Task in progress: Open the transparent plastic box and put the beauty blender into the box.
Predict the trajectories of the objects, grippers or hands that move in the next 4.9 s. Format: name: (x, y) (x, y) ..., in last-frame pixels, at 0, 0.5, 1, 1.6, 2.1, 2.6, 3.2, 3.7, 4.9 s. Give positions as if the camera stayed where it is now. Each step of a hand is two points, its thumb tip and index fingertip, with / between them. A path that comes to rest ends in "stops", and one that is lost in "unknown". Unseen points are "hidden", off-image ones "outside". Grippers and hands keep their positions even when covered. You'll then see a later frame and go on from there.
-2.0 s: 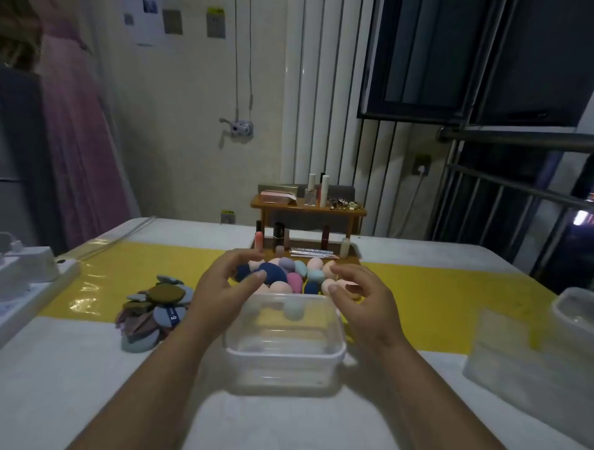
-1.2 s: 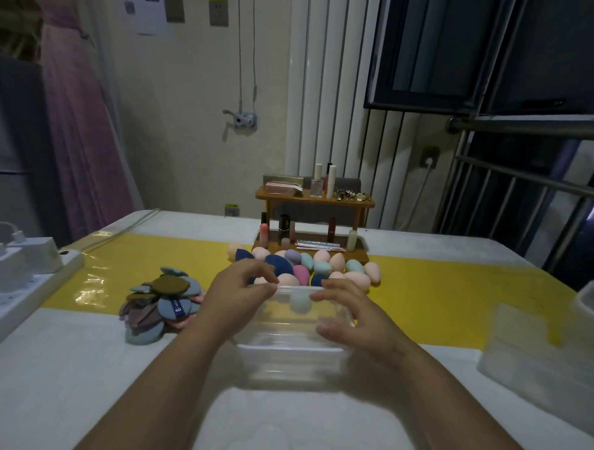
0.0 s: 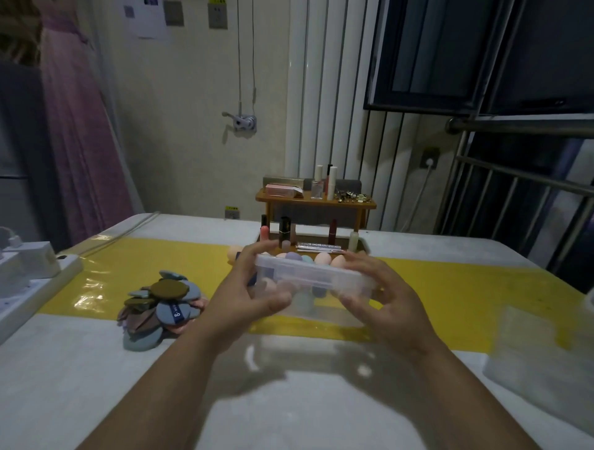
transparent plastic box with hinged lid: (314, 290) (313, 287) (312, 286) (307, 281) (306, 278) (305, 276) (307, 276) (305, 278) (308, 308)
left hand: (293, 295)/(282, 245) (291, 276)/(285, 248) (294, 271)/(281, 244) (289, 264)/(272, 227) (296, 264)/(271, 232) (292, 263)/(270, 228) (296, 265)/(265, 223) (287, 261)/(268, 226) (269, 273)/(269, 275)
right hand: (339, 295)/(340, 262) (346, 280)/(346, 251) (344, 279)/(342, 250) (347, 276)/(342, 248) (350, 270)/(346, 246) (351, 267)/(349, 245) (322, 282)/(334, 246) (341, 272)/(344, 249) (366, 266)/(365, 249)

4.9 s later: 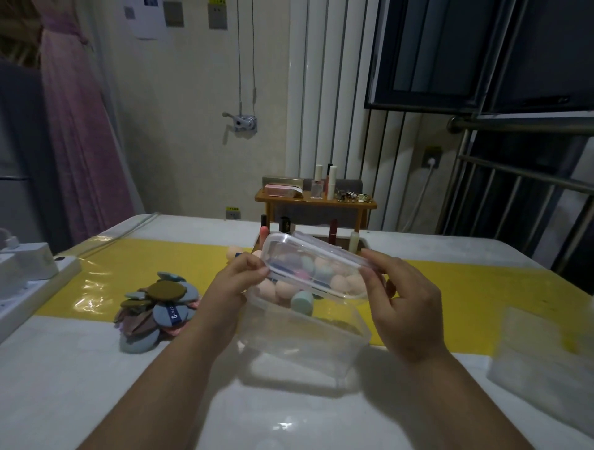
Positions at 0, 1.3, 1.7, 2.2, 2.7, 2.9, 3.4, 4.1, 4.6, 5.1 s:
transparent plastic box with hinged lid: (306, 311) (299, 326) (303, 323) (302, 323) stops
pale pink beauty blender: hidden hidden (361, 287) (361, 287) (360, 287) (362, 285) (332, 268) (267, 321) (261, 321) (260, 320)
left hand: (267, 275)/(267, 277) (248, 300)/(260, 289) (255, 297)/(269, 259) (267, 301)/(267, 254) (249, 299)/(261, 256) (249, 299)/(261, 257) (248, 276)/(263, 257) (253, 283)/(269, 261) stops
right hand: (366, 267)/(365, 250) (342, 300)/(345, 274) (340, 303)/(346, 268) (372, 301)/(367, 284) (369, 290)/(370, 277) (366, 284)/(371, 279) (336, 273)/(331, 254) (274, 312)/(277, 306) (271, 313)/(266, 309) (274, 324)/(260, 324)

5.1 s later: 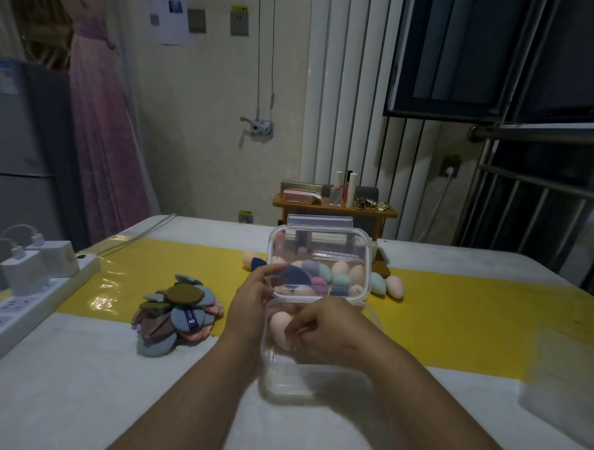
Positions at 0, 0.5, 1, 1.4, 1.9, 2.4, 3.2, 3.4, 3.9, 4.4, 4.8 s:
pale pink beauty blender: (359, 295) (359, 295) (359, 295) (359, 295) (367, 295) (375, 271) (307, 326) (306, 327) stops
left hand: (271, 293)/(288, 267) (269, 296)/(288, 267) (268, 299)/(285, 265) (266, 305)/(278, 263) (264, 301)/(278, 263) (265, 300)/(279, 263) (271, 302)/(282, 265) (271, 302)/(280, 265) (266, 303)/(278, 265) stops
right hand: (293, 334)/(279, 333) (311, 318)/(296, 320) (371, 284)/(366, 287) (368, 307)/(360, 284) (364, 305)/(364, 285) (367, 271)/(380, 264) (310, 318)/(309, 307) (311, 319)/(313, 313) (310, 320)/(299, 311) (312, 305)/(305, 305) (371, 275)/(367, 279)

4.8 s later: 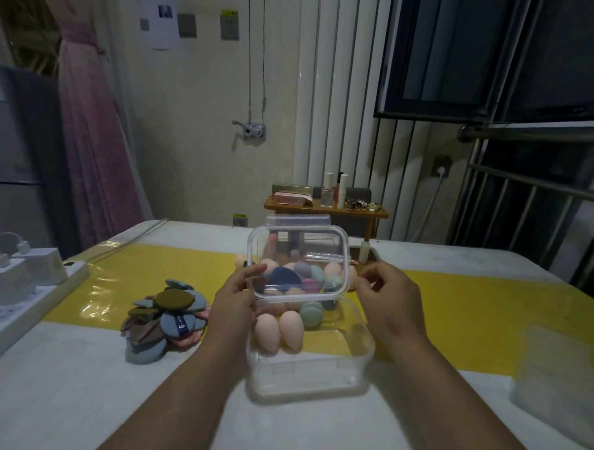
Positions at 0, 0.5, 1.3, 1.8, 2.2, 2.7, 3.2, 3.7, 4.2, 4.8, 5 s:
pale pink beauty blender: (386, 285) (387, 283) (392, 285) (374, 262) (343, 283) (329, 306) (315, 329) stops
right hand: (361, 276)/(357, 280) (376, 310)/(382, 280) (374, 304)/(389, 284) (365, 259)/(383, 262) (330, 284)/(327, 274) (317, 302)/(302, 299) (316, 312)/(311, 310) (318, 318)/(311, 320) (318, 316)/(314, 314) (378, 294)/(369, 277) (376, 312)/(366, 283)

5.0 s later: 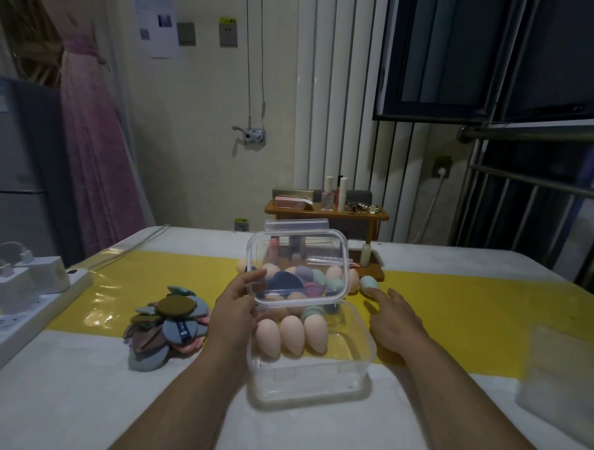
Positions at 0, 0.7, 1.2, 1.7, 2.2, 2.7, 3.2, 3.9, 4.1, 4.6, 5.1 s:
mint green beauty blender: (368, 286) (379, 291) (373, 271) (344, 291) (341, 327) (339, 330) stops
right hand: (379, 315)/(368, 286) (378, 298)/(382, 285) (360, 274)/(366, 262) (342, 299)/(329, 283) (342, 312)/(335, 309) (342, 310)/(338, 309) (337, 317)/(331, 313) (342, 322)/(332, 310) (338, 317)/(330, 304) (371, 297)/(362, 291) (367, 309)/(353, 277)

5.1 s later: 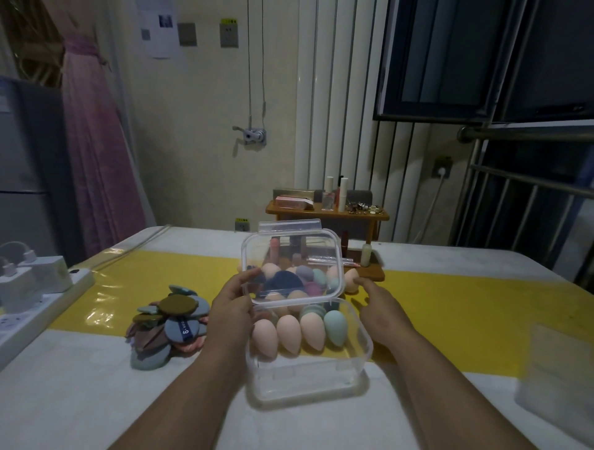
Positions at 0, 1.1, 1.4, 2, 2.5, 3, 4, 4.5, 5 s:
peach pink beauty blender: (352, 281) (353, 262) (297, 281) (267, 350) stops
mint green beauty blender: (334, 285) (334, 285) (334, 285) (334, 285) (334, 285) (334, 285) (334, 285) (347, 286) (359, 288)
right hand: (367, 308)/(353, 276) (346, 265)/(349, 247) (302, 290)/(299, 258) (270, 347)/(277, 334) (270, 352)/(273, 337) (269, 352)/(271, 345) (351, 274)/(346, 274) (319, 295)/(326, 279) (355, 290)/(363, 284)

